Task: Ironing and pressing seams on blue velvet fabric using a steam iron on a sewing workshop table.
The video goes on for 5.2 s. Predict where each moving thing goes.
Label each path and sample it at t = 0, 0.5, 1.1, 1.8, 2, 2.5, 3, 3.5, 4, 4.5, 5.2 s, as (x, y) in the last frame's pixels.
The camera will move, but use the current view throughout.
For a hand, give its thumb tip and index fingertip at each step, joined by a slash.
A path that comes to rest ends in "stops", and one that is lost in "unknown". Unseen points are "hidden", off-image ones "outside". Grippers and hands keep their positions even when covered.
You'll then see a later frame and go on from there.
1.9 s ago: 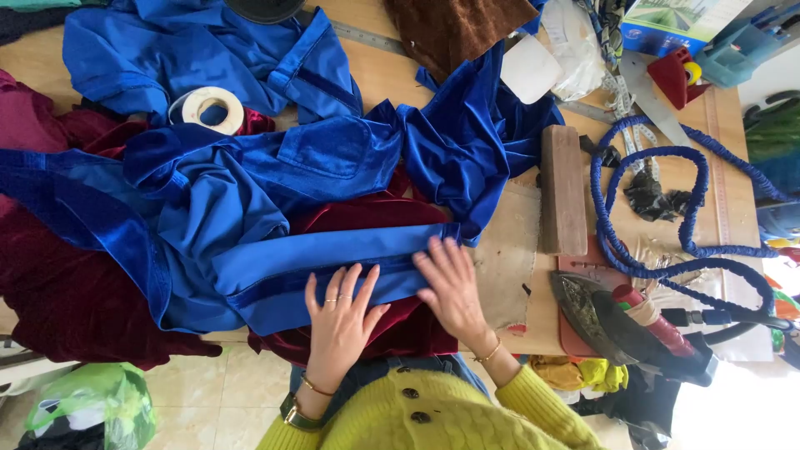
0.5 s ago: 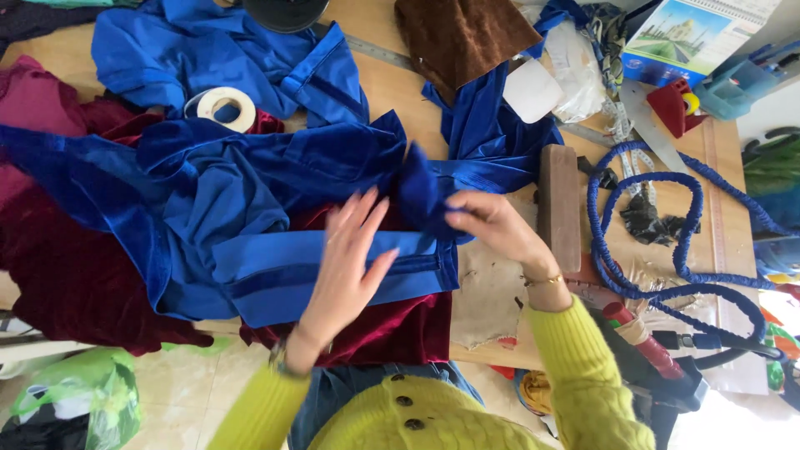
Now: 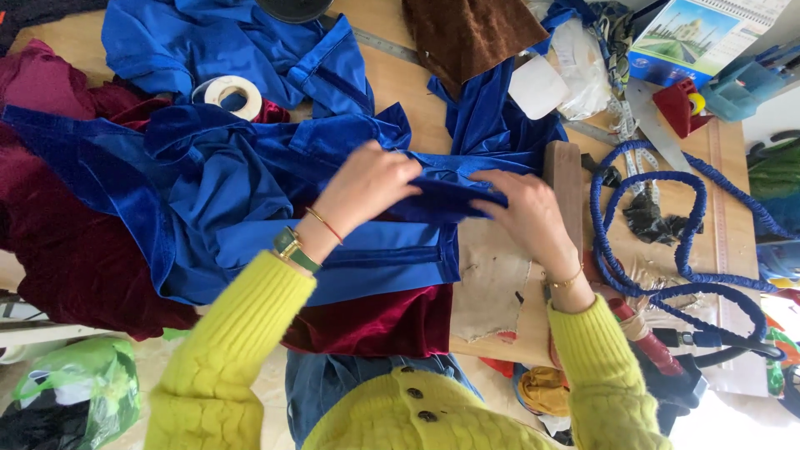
blue velvet pressing cloth: (456, 185) (438, 174) (406, 219) (417, 184) (417, 180) (393, 213) stops
steam iron with red handle: (650, 350) (650, 350) (650, 350) (650, 350) (650, 350) (650, 350) (650, 350) (608, 326) (593, 335) (425, 272) (358, 265)
left hand: (418, 195)/(413, 180) (336, 200)/(334, 187) (329, 281)/(324, 270) (281, 163)/(283, 175) (277, 164)/(278, 177) (331, 260)/(322, 241) (387, 297)/(376, 255) (436, 303)/(417, 257) (375, 296)/(350, 260) (337, 298)/(316, 265) (253, 259)/(251, 248)
right hand: (472, 207)/(469, 175) (536, 204)/(529, 192) (474, 276)/(470, 266) (552, 202)/(551, 213) (574, 197)/(565, 197) (490, 260)/(508, 250) (413, 291)/(419, 251) (572, 298)/(611, 271) (587, 338)/(596, 312) (429, 279)/(449, 259) (366, 283)/(386, 258)

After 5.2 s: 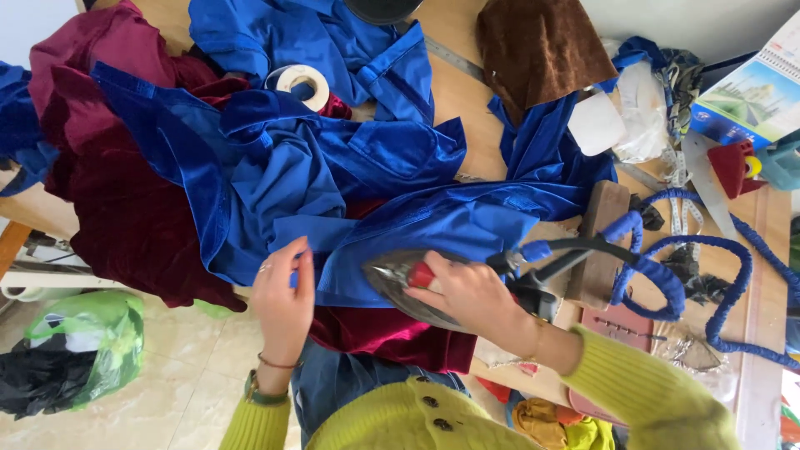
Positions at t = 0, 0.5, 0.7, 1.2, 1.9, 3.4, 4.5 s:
blue velvet pressing cloth: (444, 225) (444, 225) (444, 225) (444, 225) (444, 225) (444, 225) (591, 230)
steam iron with red handle: (444, 288) (403, 279) (439, 287) (501, 302) (411, 280) (508, 309) (645, 396)
left hand: (306, 252)/(308, 241) (291, 239)/(293, 228) (308, 242)/(309, 236) (297, 251)/(298, 245) (310, 248)/(312, 242) (367, 246)/(360, 231) (621, 186)/(632, 176)
right hand: (410, 294)/(434, 273) (358, 283)/(384, 260) (393, 290)/(419, 268) (464, 309)/(489, 282) (367, 289)/(394, 267) (482, 318)/(494, 298) (654, 359)/(661, 348)

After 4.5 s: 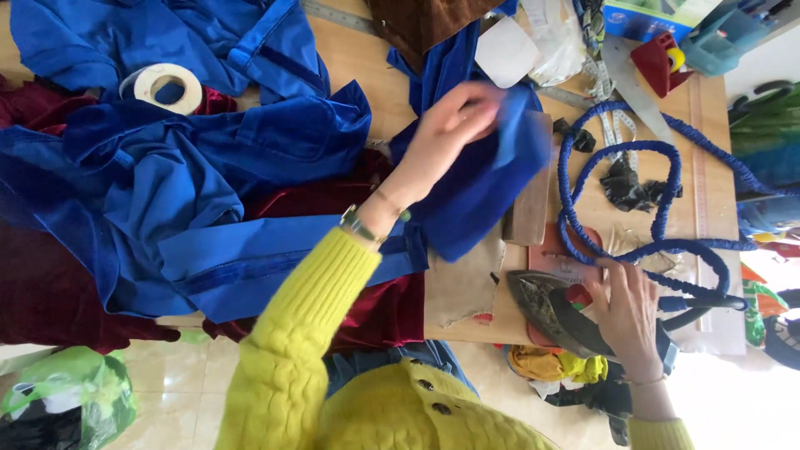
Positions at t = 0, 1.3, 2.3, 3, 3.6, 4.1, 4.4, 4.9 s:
blue velvet shirt with pocket: (181, 200) (180, 214) (162, 215) (165, 219) (165, 206) (177, 208) (165, 207) (161, 201)
blue velvet pressing cloth: (481, 169) (444, 147) stops
left hand: (491, 114)/(506, 100) (364, 285)/(336, 248) (344, 283)/(330, 269) (311, 255)/(301, 249) (327, 240)/(332, 230) (329, 252)/(333, 233) (321, 258)/(328, 238) (334, 236)/(343, 211)
right hand: (594, 279)/(601, 267) (432, 250)/(434, 247) (377, 278)/(382, 262) (368, 268)/(376, 250) (380, 283)/(375, 250) (479, 187)/(485, 169) (493, 153)/(515, 138) (473, 149)/(472, 149)

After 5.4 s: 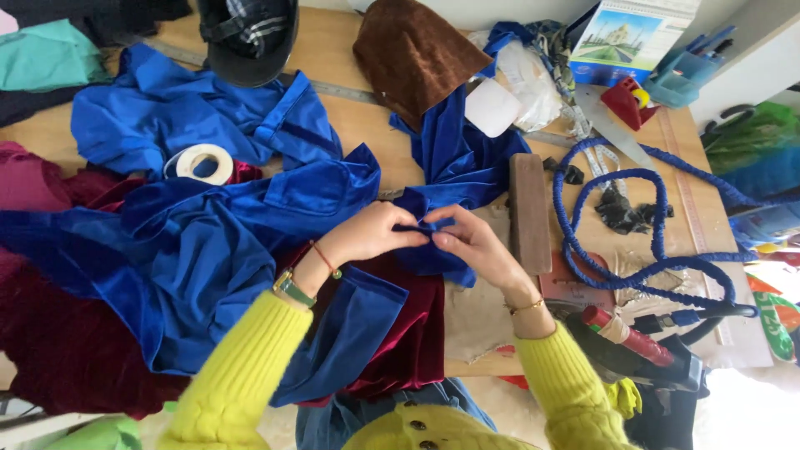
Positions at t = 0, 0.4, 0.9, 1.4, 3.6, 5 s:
blue velvet pressing cloth: (438, 219) (427, 217) (436, 204) (398, 243) (395, 237) (395, 237)
steam iron with red handle: (622, 347) (622, 347) (622, 347) (622, 347) (495, 301) (382, 282)
left hand: (429, 241)/(422, 237) (380, 205)/(367, 188) (352, 195)/(361, 187) (369, 318)/(370, 276) (386, 331)/(361, 297) (343, 324)/(337, 316)
right hand: (434, 237)/(425, 215) (460, 238)/(468, 224) (535, 248)/(537, 239) (412, 324)/(405, 290) (509, 297)/(502, 255) (374, 273)/(391, 247)

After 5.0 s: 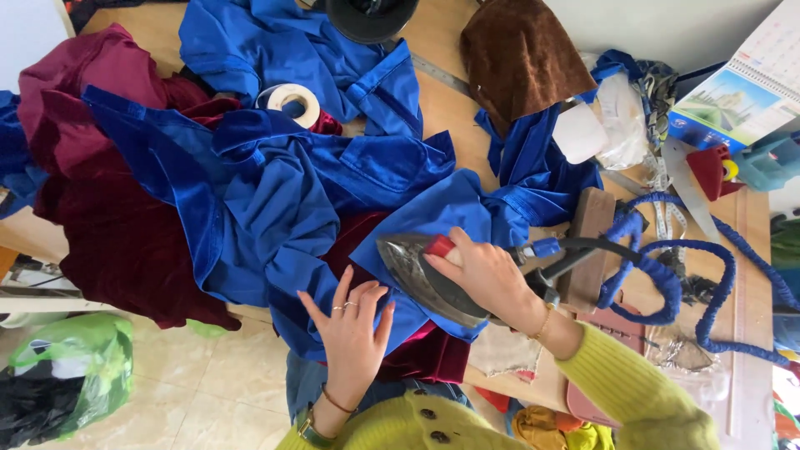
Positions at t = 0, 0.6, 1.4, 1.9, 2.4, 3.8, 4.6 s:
blue velvet pressing cloth: (456, 219) (456, 219) (456, 219) (456, 219) (485, 232) (571, 185) (571, 185)
steam iron with red handle: (450, 275) (458, 283) (514, 328) (624, 398) (634, 396) (648, 393) (648, 393)
wooden clapper block: (588, 247) (588, 247) (588, 247) (588, 247) (588, 247) (476, 249) (512, 244)
left hand: (391, 302)/(388, 292) (385, 294)/(381, 286) (403, 295)/(400, 288) (435, 318)/(435, 320) (473, 265)/(466, 275) (381, 285)/(370, 276) (406, 274)/(413, 261)
right hand: (433, 262)/(454, 242) (435, 262)/(457, 245) (488, 318)/(507, 295) (626, 379)/(620, 365) (634, 373)/(626, 380) (462, 276)/(467, 234) (494, 251)/(508, 215)

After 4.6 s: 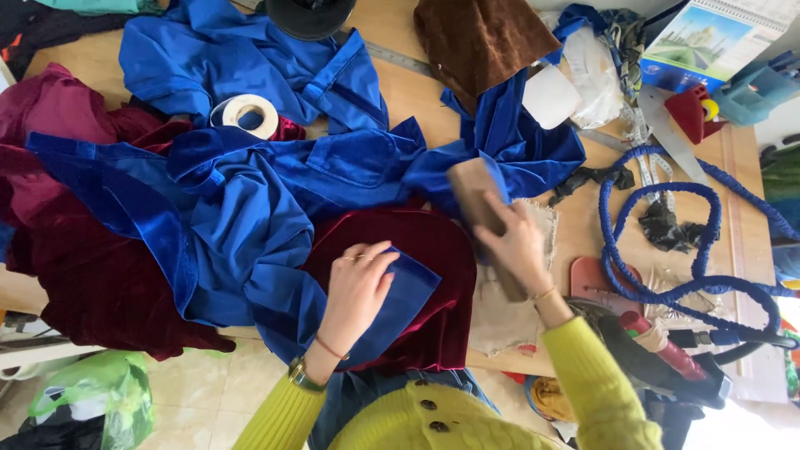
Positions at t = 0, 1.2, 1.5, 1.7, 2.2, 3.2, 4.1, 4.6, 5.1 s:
blue velvet shirt with pocket: (250, 219) (260, 223) (261, 222) (258, 222) (259, 224) (275, 215) (255, 214) stops
wooden clapper block: (490, 225) (544, 218) (544, 218) (544, 218) (544, 218) (544, 218) (544, 218) (535, 205) (594, 193)
left hand: (391, 271)/(396, 257) (417, 293)/(410, 292) (399, 316)/(382, 296) (400, 300)/(384, 283) (398, 296)/(402, 282) (287, 94)/(313, 83) (415, 320)/(418, 285) (437, 311)/(434, 267) (437, 308)/(431, 263)
right hand: (478, 233)/(486, 195) (412, 304)/(420, 281) (426, 329)/(426, 319) (439, 312)/(442, 287) (440, 309)/(454, 304) (435, 43)/(429, 39) (446, 285)/(431, 255) (517, 226)/(543, 195) (575, 202)/(608, 190)

